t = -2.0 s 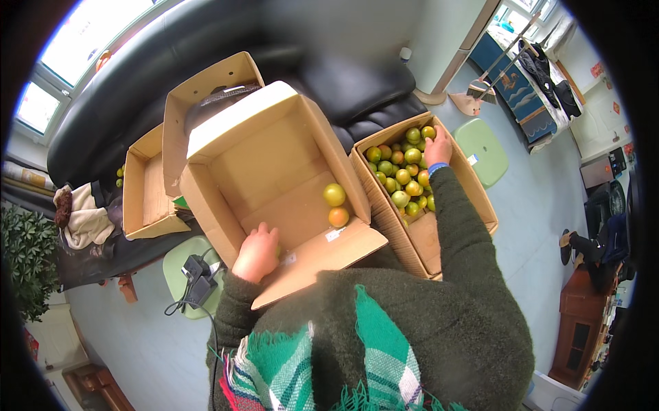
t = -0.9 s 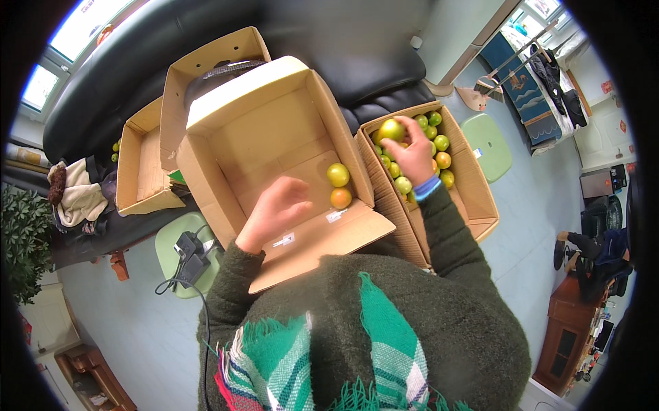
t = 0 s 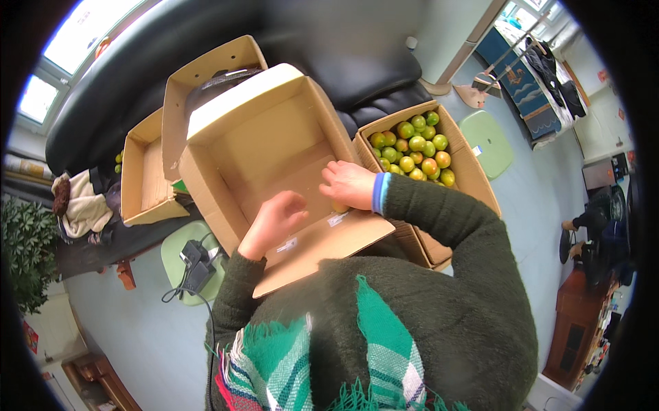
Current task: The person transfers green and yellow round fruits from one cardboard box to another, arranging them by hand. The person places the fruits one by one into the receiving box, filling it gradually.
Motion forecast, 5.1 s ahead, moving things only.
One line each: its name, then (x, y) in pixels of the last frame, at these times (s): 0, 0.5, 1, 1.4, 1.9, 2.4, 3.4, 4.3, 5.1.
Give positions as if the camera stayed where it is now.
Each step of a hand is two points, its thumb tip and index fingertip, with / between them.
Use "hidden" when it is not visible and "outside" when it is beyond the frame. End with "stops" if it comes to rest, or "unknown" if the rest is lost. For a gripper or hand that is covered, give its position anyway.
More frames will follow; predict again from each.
yellow-green round fruit: (364, 169) (381, 163) (444, 180) (437, 180) (439, 189) hidden hidden hidden (438, 189)
orange-yellow round fruit: (339, 207) (330, 203) (320, 200) (308, 202) (299, 208) (290, 220) (268, 242) stops
pale green round fruit: (407, 163) (407, 163) (407, 163) (407, 163) (407, 163) (407, 163) (402, 179) (286, 230) (289, 231)
yellow-green round fruit: hidden hidden hidden (415, 197) (419, 208) stops
left hand: (303, 214)/(302, 205) (334, 215)/(349, 204) (320, 211)/(323, 190) (302, 207)/(308, 190) (298, 223)/(301, 192) (289, 230)/(293, 209) (258, 211)/(258, 202) (288, 237)/(293, 219) (285, 237)/(291, 222)
right hand: (337, 195)/(331, 189) (380, 176)/(389, 149) (438, 181)/(451, 173) (431, 183)/(442, 171) (416, 209)/(423, 204) (421, 192)/(427, 189) (408, 184)/(413, 167) (396, 169)/(393, 162) (436, 191)/(447, 184)

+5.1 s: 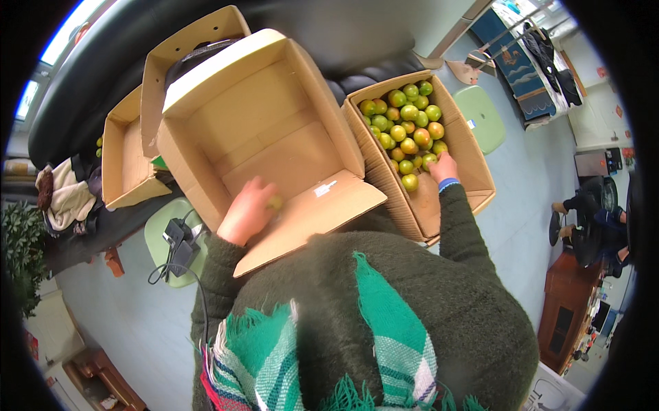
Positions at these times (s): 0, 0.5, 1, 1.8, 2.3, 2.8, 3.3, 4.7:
yellow-green round fruit: (429, 161) (437, 141) (299, 167) (297, 191) stops
green round fruit: (433, 113) (433, 113) (433, 113) (432, 114) (409, 109) (313, 156) (321, 178) (315, 179)
orange-green round fruit: (436, 130) (436, 130) (436, 130) (436, 130) (436, 130) (436, 130) (436, 130) (416, 115)
left hand: (269, 210)/(276, 193) (248, 183)/(253, 166) (301, 184)/(311, 149) (288, 204)/(300, 182) (285, 184)/(289, 162) (316, 168)/(320, 140) (317, 188)/(327, 169) (296, 164)/(298, 144)
right hand: (427, 163)/(438, 156) (427, 142)/(441, 131) (306, 176)/(297, 147) (414, 119)/(423, 114) (403, 111)/(415, 100) (321, 169)/(314, 135) (379, 131)/(377, 126) (415, 123)/(424, 108)

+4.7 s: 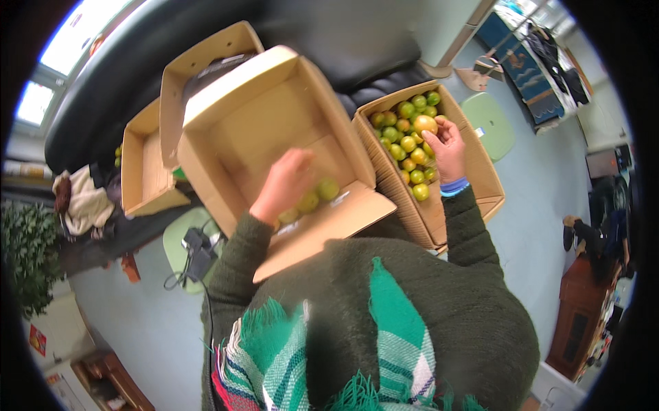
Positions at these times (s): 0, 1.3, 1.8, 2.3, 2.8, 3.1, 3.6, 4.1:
orange-green round fruit: (424, 125) (348, 178) stops
yellow-green round fruit: (420, 191) (420, 191) (422, 192) (352, 155) (336, 159) stops
orange round fruit: hidden (432, 147) (432, 147) (432, 147) (432, 147) (432, 147) (434, 145) (331, 147)
left hand: (310, 176)/(312, 157) (338, 186)/(344, 171) (335, 182)/(342, 165) (351, 174)/(355, 141) (334, 164)/(332, 147) (335, 166)/(333, 147) (307, 155)/(307, 144) (329, 158)/(325, 140)
right hand: (423, 133)/(432, 118) (436, 152)/(437, 151) (417, 193)/(425, 186) (356, 159)/(359, 145) (426, 138)/(425, 137) (449, 153)/(450, 151) (429, 145)/(440, 137) (340, 155)/(334, 131)

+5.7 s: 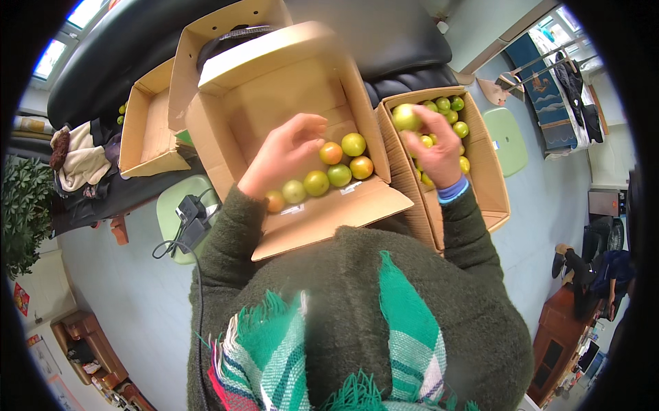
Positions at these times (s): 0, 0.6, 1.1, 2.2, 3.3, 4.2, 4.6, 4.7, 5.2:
green round fruit: (406, 117) (305, 158) stops
yellow-green round fruit: (460, 129) (460, 129) (459, 130) (343, 134) (284, 170) stops
small yellow-orange round fruit: (463, 164) (463, 164) (463, 164) (463, 164) (460, 162) (440, 137) (274, 145) (258, 161) (264, 183)
left hand: (318, 147)/(320, 127) (310, 171)/(302, 149) (308, 172)/(307, 148) (321, 150)/(320, 123) (278, 177)/(276, 153) (265, 174)/(267, 160) (278, 197)/(279, 188) (275, 205)/(278, 198) (237, 196)/(240, 187)
right hand: (415, 133)/(423, 112) (391, 149)/(389, 140) (456, 137)/(464, 126) (357, 146)/(351, 117) (460, 165)/(467, 156) (436, 137)/(445, 129) (282, 150)/(276, 131) (267, 166)/(258, 152) (281, 166)/(265, 155)

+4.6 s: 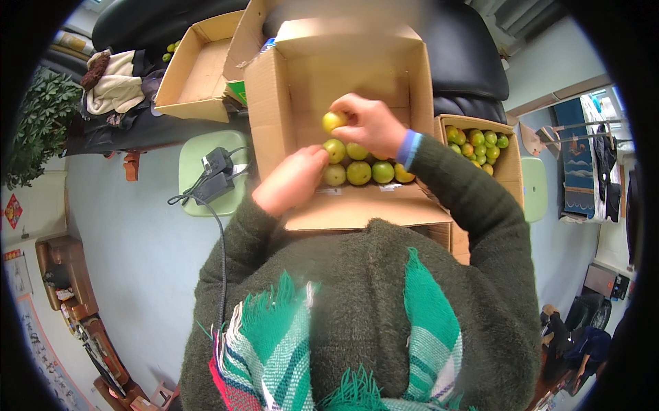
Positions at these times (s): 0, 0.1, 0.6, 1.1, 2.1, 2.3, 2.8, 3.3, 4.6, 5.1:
small yellow-orange round fruit: (334, 122) (310, 134) (308, 158) stops
yellow-green round fruit: hidden hidden hidden hidden (384, 117) (345, 119) (389, 117) (402, 125) stops
left hand: (318, 175)/(321, 166) (313, 182)/(319, 175) (282, 161)/(288, 152) (323, 160)/(331, 144) (312, 136)/(320, 111) (334, 138)/(346, 109) (380, 125)/(393, 108) (390, 129)/(401, 115) (277, 108)/(284, 100) (291, 125)/(297, 114)
right hand: (336, 130)/(336, 110) (315, 142)/(309, 125) (328, 146)/(316, 130) (494, 154)/(494, 149) (385, 132)/(389, 106) (347, 125)/(347, 106) (473, 135)/(470, 130) (490, 191)/(492, 190) (321, 146)/(310, 122) (347, 117)/(342, 98)

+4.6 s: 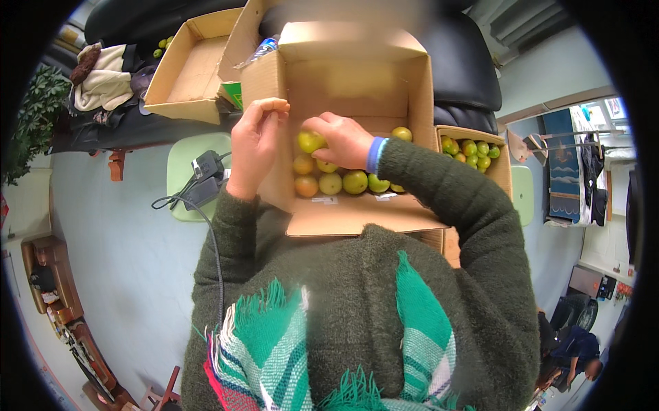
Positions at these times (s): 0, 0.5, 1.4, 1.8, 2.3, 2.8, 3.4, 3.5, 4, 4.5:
green round fruit: hidden hidden (468, 193) (489, 178) (334, 134) (334, 135) (326, 137) (325, 137) (329, 137) (331, 138)
small green round fruit: hidden hidden hidden hidden hidden hidden hidden hidden (471, 187) (356, 134)
left hand: (276, 114)/(284, 105) (290, 131)/(298, 121) (300, 146)/(301, 131) (292, 146)/(300, 135) (303, 166)/(306, 148) (320, 152)/(326, 133) (320, 152)/(325, 130) (320, 150)/(326, 127) stops
right hand: (318, 153)/(307, 128) (347, 125)/(343, 106) (463, 191)/(473, 186) (482, 175)/(495, 173) (336, 144)/(329, 119) (338, 142)/(331, 125) (465, 181)/(470, 176) (457, 192)/(464, 186) (467, 184)/(476, 181) (350, 142)/(352, 123)

